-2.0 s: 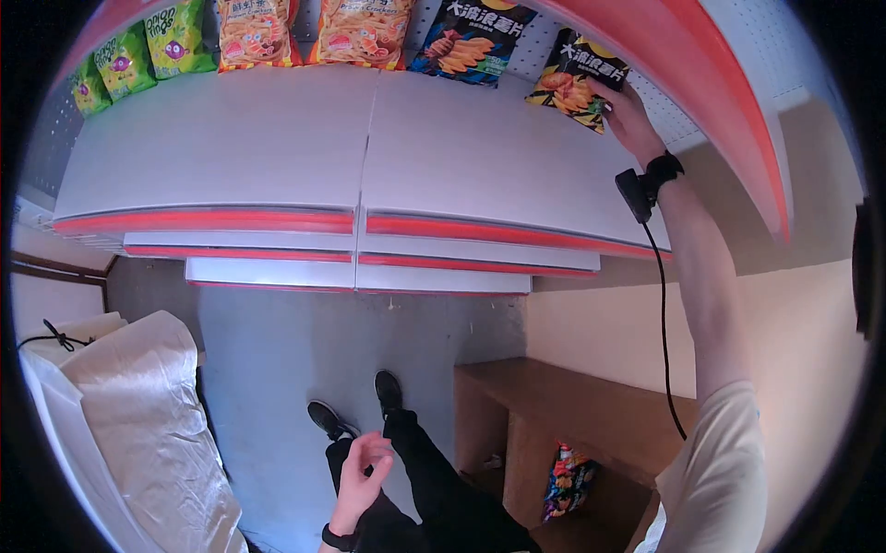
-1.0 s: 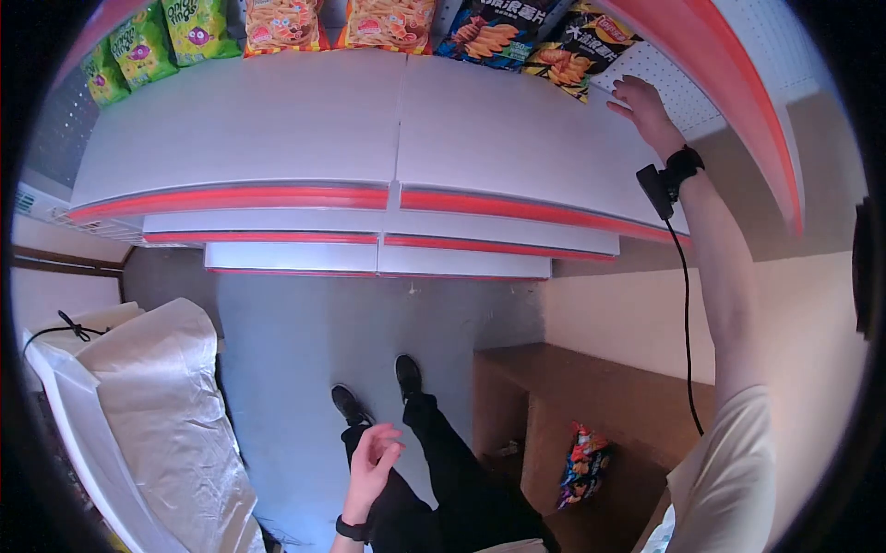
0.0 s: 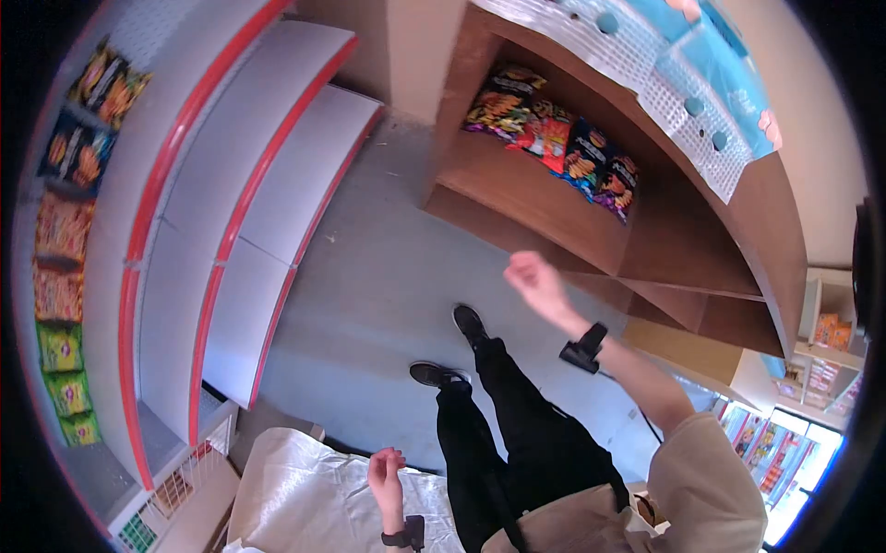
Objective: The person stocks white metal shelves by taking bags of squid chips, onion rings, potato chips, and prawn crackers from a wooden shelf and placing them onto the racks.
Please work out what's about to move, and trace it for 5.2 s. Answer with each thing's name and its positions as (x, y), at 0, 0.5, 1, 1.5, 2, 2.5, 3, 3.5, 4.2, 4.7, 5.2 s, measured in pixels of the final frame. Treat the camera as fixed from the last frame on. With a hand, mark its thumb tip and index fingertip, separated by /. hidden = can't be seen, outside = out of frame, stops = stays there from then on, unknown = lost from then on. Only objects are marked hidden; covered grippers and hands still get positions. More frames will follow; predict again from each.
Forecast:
black and yellow chip bag: (504, 100) (504, 100) (493, 116) (475, 343) (445, 372) (444, 384) (443, 388) (437, 385) (355, 393) (296, 363) (317, 316)
black and blue chip bag: (583, 158) (583, 158) (583, 158) (583, 158) (583, 158) (583, 158) (577, 152) (581, 209) (250, 168) (123, 53) (164, 26)
left hand: (392, 454)/(394, 451) (439, 415)/(439, 411) (451, 398)/(451, 395) (457, 358)/(451, 351) (443, 382)/(421, 374) (443, 391)/(423, 384) (444, 394)/(423, 386) (443, 388)/(417, 380) (365, 398)/(340, 393) (309, 369)/(292, 365) (326, 317)/(310, 324)
right hand: (503, 272)/(508, 258) (502, 115)/(512, 120) (505, 140)/(504, 134) (514, 355)/(519, 354) (492, 128)/(506, 127) (522, 124)/(540, 113) (580, 153)/(582, 154) (585, 223)/(586, 212) (296, 211)/(295, 172) (145, 45)/(156, 30) (169, 16)/(173, 4)

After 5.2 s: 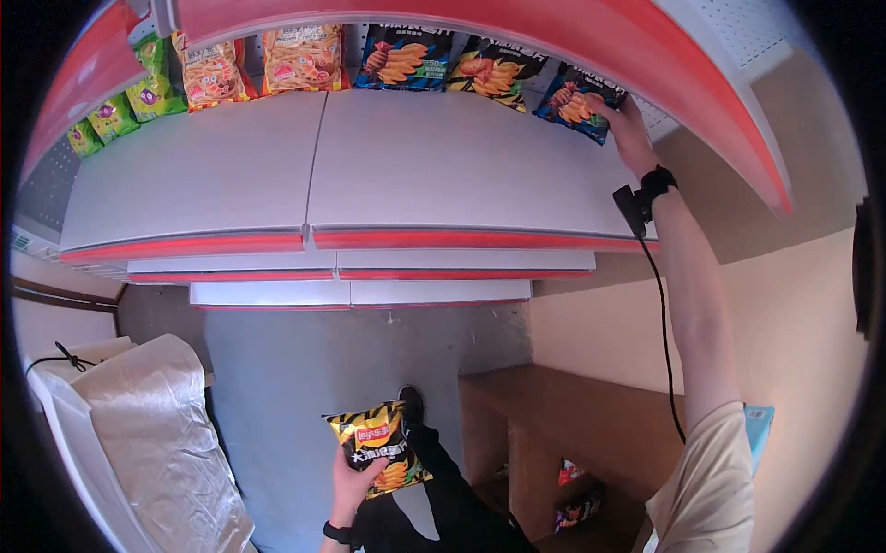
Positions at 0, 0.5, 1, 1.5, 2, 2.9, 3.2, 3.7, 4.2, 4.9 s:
black and yellow chip bag: (377, 448) (377, 442) (394, 417) (584, 256) (650, 167) (641, 140) stops
black and blue chip bag: (580, 101) (580, 98) (592, 119) stops
left hand: (384, 460)/(360, 437) (387, 456)/(362, 430) (394, 438)/(365, 403) (422, 474)/(388, 414) (423, 463)/(408, 434) (382, 479)/(367, 456) (330, 528)/(321, 512) outside outside outside
right hand: (592, 100)/(598, 85) (598, 118)/(603, 105) (507, 378)/(494, 314) (584, 284)/(580, 228) (671, 156)/(675, 142) (677, 151)/(682, 143) (672, 167)/(666, 162) (380, 548)/(383, 537) outside (563, 486)/(559, 485)

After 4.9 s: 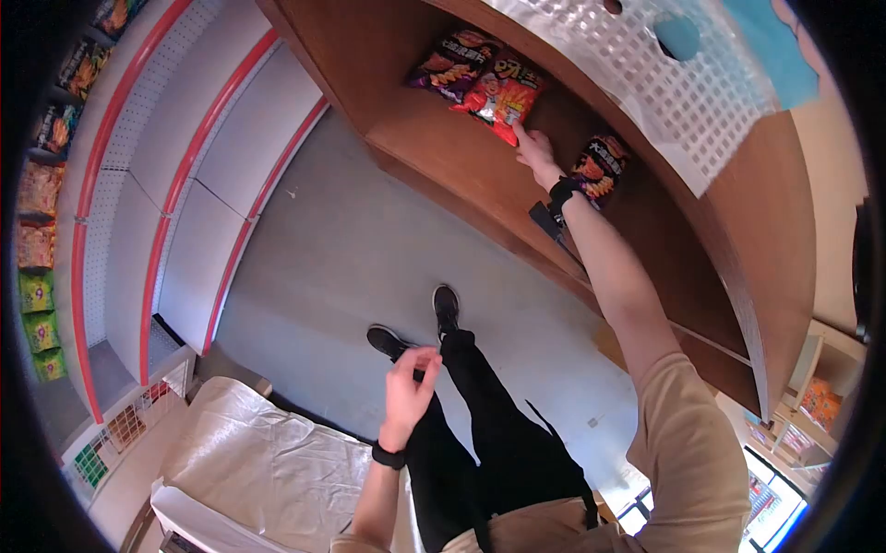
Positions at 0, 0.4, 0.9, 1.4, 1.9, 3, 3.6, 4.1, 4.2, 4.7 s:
red snack bag: (501, 97) (494, 133) (439, 356) (248, 474) hidden hidden hidden hidden hidden hidden
left hand: (436, 359)/(432, 352) (371, 388)/(370, 384) (353, 439)/(351, 426) (260, 472)/(240, 406) (93, 442)/(71, 366) (65, 320)/(69, 311) (77, 313)/(81, 309) (82, 319)/(86, 313) (82, 317)/(86, 309) (102, 364)/(105, 350)
right hand: (511, 124)/(520, 132) (506, 143)/(504, 144) (471, 368)/(465, 356) (366, 453)/(353, 419) (74, 429)/(49, 326) unknown

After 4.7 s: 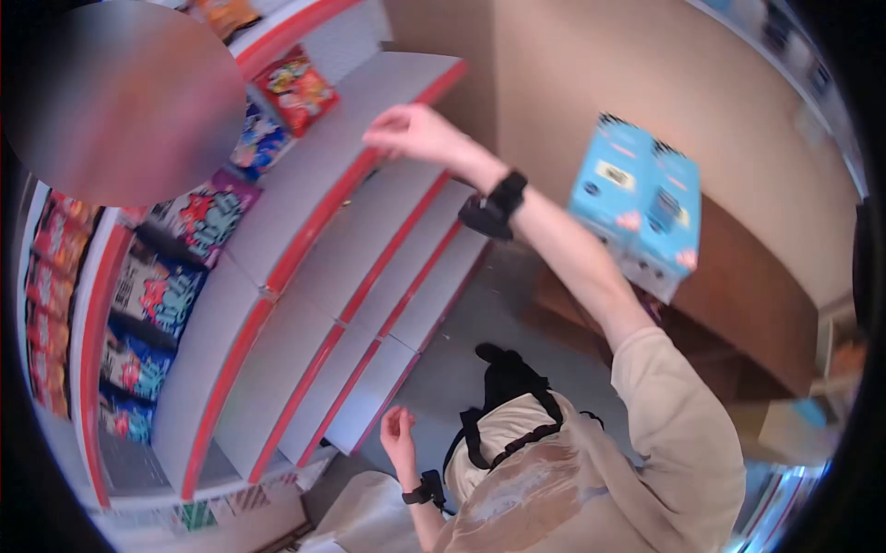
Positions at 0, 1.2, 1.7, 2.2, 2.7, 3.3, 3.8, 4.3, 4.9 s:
black and purple chip bag: hidden hidden (647, 308) (624, 322) (505, 390) (505, 391) (504, 396) (494, 397) (431, 383)
black and purple chip bag: (573, 259) (573, 259) (573, 259) (573, 259) (573, 259) hidden hidden (593, 305) (501, 283)
left hand: (407, 413)/(403, 407) (541, 446)/(536, 444) (532, 457)/(528, 457) (516, 433)/(512, 431) (509, 402)/(497, 390) (511, 398)/(495, 392) (511, 402)/(492, 398) (508, 400)/(481, 398) (446, 386)/(415, 385)
right hand: (371, 141)/(372, 137) (627, 307)/(632, 299) (646, 307)/(650, 304) (625, 336)/(631, 330) (524, 405)/(526, 391) (594, 299)/(594, 297) (587, 287)/(584, 289) (589, 317)/(585, 310) (512, 304)/(505, 281)

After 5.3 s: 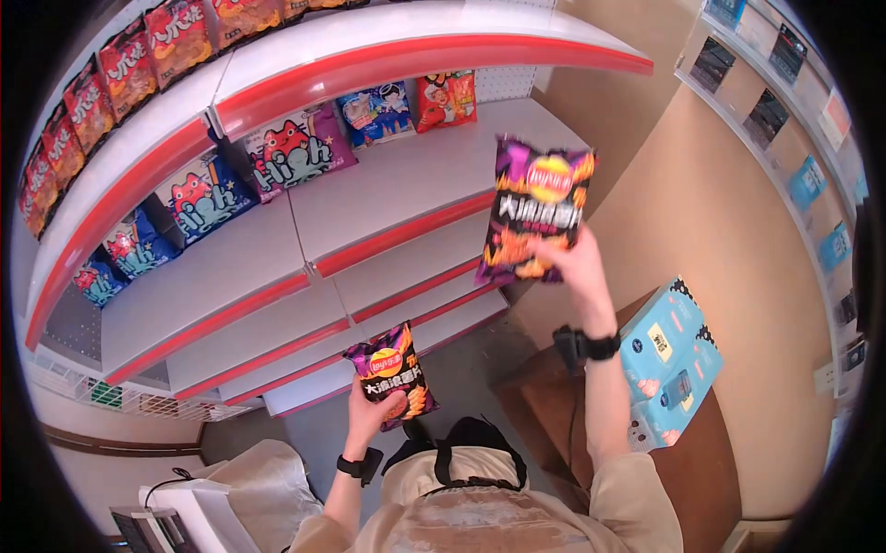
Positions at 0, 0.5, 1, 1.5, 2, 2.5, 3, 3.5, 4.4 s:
black and purple chip bag: (392, 376) (391, 364) (413, 355) (417, 336) (450, 298) (513, 203) (522, 105) (505, 104) (503, 106)
black and purple chip bag: (536, 212) (537, 99) (504, 98) (500, 95) (524, 85) (524, 85) (524, 85) hidden hidden
left hand: (400, 393)/(375, 371) (407, 377)/(377, 359) (435, 362)/(402, 350) (442, 344)/(407, 331) (471, 309)/(434, 288) (508, 269)/(469, 234) (389, 392)/(380, 392) (402, 442)/(394, 447) (396, 433)/(394, 439)
right hand: (533, 243)/(544, 215) (538, 97)/(538, 91) (508, 87)/(505, 81) (516, 93)/(507, 89) (542, 163)/(529, 152) (539, 223)/(515, 197) (530, 108)/(525, 92) (514, 104)/(511, 88) (552, 107)/(548, 102)

